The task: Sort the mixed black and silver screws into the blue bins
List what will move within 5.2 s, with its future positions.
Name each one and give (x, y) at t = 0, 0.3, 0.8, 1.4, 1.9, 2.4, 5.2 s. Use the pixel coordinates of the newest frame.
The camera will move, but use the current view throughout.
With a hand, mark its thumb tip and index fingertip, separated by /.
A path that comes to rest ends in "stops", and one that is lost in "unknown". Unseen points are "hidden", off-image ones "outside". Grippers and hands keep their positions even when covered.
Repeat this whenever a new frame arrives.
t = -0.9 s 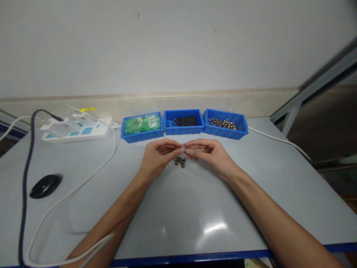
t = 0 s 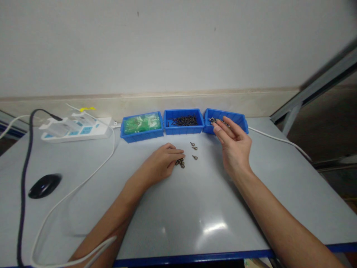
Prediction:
left hand: (176, 159)/(189, 159) (175, 158)/(182, 155) (184, 152)/(181, 137) (182, 161)/(186, 158) (177, 154)/(178, 150) (184, 149)/(178, 139) (176, 156)/(180, 157)
right hand: (215, 127)/(223, 117) (210, 129)/(216, 119) (189, 148)/(187, 142) (207, 131)/(208, 127) (213, 127)/(214, 121) (187, 151)/(184, 143) (225, 117)/(217, 121)

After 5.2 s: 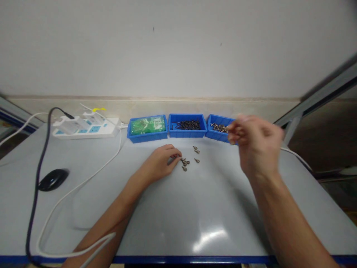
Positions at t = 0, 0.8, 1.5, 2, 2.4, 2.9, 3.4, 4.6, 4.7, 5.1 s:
left hand: (178, 158)/(183, 159) (178, 155)/(183, 152) (179, 153)/(182, 152) (179, 156)/(184, 155) (187, 176)/(190, 153) (185, 160)/(186, 154) (179, 156)/(180, 156) (179, 154)/(182, 155) (178, 154)/(182, 152) (185, 152)/(183, 148)
right hand: (228, 123)/(219, 127) (190, 153)/(186, 147) (191, 151)/(186, 144) (195, 150)/(190, 146) (200, 159)/(198, 151) (195, 157)/(192, 153) (220, 132)/(224, 122) (217, 132)/(221, 124) (212, 134)/(214, 126) (193, 151)/(190, 142)

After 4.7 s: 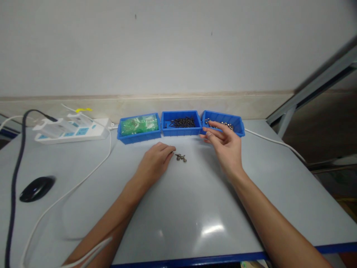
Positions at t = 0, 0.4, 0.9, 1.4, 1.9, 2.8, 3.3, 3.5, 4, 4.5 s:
left hand: (173, 153)/(177, 151) (178, 151)/(177, 148) (182, 155)/(180, 152) (177, 158)/(181, 158) (176, 153)/(180, 152) (182, 163)/(187, 159) (178, 155)/(181, 145) (183, 157)/(177, 139) (184, 155)/(174, 138) (180, 159)/(185, 160)
right hand: (206, 131)/(209, 123) (187, 150)/(184, 141) (186, 151)/(185, 147) (206, 133)/(209, 121) (200, 137)/(200, 129) (210, 129)/(211, 123) (198, 137)/(196, 133) (186, 150)/(183, 146) (185, 156)/(182, 153) (212, 130)/(212, 123)

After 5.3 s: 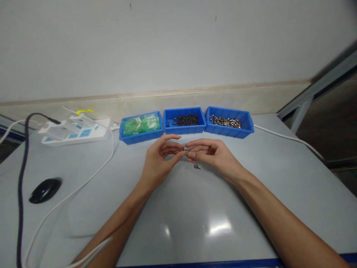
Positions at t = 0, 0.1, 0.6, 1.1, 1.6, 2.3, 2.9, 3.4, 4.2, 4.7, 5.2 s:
blue plastic bin: (185, 121) (185, 121) (185, 121) (185, 121) (185, 121) (185, 121) (185, 121) (185, 121) (187, 132) (189, 134) (190, 124)
pile of black screws: (187, 120) (187, 120) (187, 120) (187, 120) (187, 120) (187, 120) (187, 120) (187, 120) (190, 137) (196, 153) (194, 164)
small silver screw: (197, 167) (197, 167) (190, 160) (183, 155) (188, 149) (196, 137) hidden hidden hidden hidden hidden
left hand: (186, 153)/(179, 138) (187, 154)/(180, 138) (198, 172)/(201, 171) (184, 156)/(186, 154) (184, 154)/(183, 147) (187, 151)/(182, 146) (174, 151)/(175, 153) (178, 144)/(181, 145) (185, 150)/(182, 151) (183, 152)/(193, 143) (181, 142)/(190, 139)
right hand: (189, 155)/(185, 148) (189, 155)/(187, 150) (222, 126)/(223, 114) (198, 140)/(196, 134) (191, 151)/(187, 144) (199, 138)/(199, 134) (193, 143)/(190, 142) (196, 140)/(193, 140) (201, 139)/(211, 137) (205, 147)/(206, 146) (209, 136)/(213, 136)

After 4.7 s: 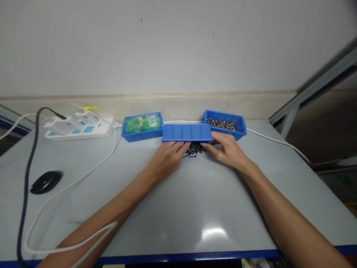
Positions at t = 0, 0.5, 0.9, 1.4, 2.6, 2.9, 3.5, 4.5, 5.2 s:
blue plastic bin: (187, 133) (188, 124) (186, 125) (185, 129) (182, 120) stops
blue plastic bin: (225, 124) (225, 124) (225, 124) (225, 124) (151, 136) (154, 135) (179, 129) (221, 122) (223, 125)
pile of black screws: (194, 150) (191, 157) (191, 157) (191, 157) (191, 157) (191, 157) (191, 157) (192, 166) (190, 160)
pile of silver screws: (221, 124) (221, 124) (222, 125) (221, 124) (154, 137) (165, 141) hidden (179, 146) (179, 146)
left hand: (181, 150)/(191, 143) (180, 141)/(188, 138) (176, 136)/(187, 134) (182, 136)/(188, 135) (155, 150)/(130, 112) (168, 150)/(140, 109) (193, 145)/(169, 103) (218, 195)/(223, 169) (207, 170)/(208, 170)
right hand: (202, 146)/(203, 146) (205, 136)/(210, 136) (221, 132)/(229, 130) (221, 133)/(228, 135) (178, 165)/(174, 157) (185, 156)/(182, 155) (194, 150)/(184, 144) (226, 132)/(218, 126) (224, 135)/(215, 126)

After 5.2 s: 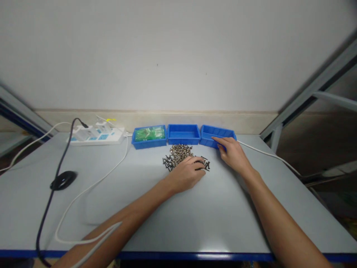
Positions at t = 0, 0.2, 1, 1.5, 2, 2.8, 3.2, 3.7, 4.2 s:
blue plastic bin: (150, 137) (150, 137) (144, 136) (136, 137) (154, 143) (179, 143) (180, 141) (159, 134) (133, 126)
pile of black screws: (190, 165) (192, 166) (181, 169) stops
pile of silver screws: (181, 153) (180, 149) (182, 162) (182, 162) (182, 162) (182, 162) (182, 162) (182, 162) hidden
bunch of green plastic bags: (150, 134) (150, 134) (143, 133) (139, 135) (156, 141) (182, 158) (193, 165) (183, 154) (171, 159)
left hand: (204, 175)/(206, 176) (192, 163)/(196, 163) (150, 155)/(150, 158) (151, 144)/(149, 130) (161, 153)/(162, 139) (185, 164)/(170, 127) (185, 159)/(169, 125) (164, 141)/(150, 124) (138, 132)/(123, 121)
right hand: (220, 145)/(211, 138) (216, 145)/(210, 135) (154, 142)/(154, 142) (154, 143)/(149, 135) (169, 132)/(167, 130) (192, 137)/(180, 139) (196, 146)/(195, 140) (197, 148)/(198, 142) (150, 146)/(150, 142)

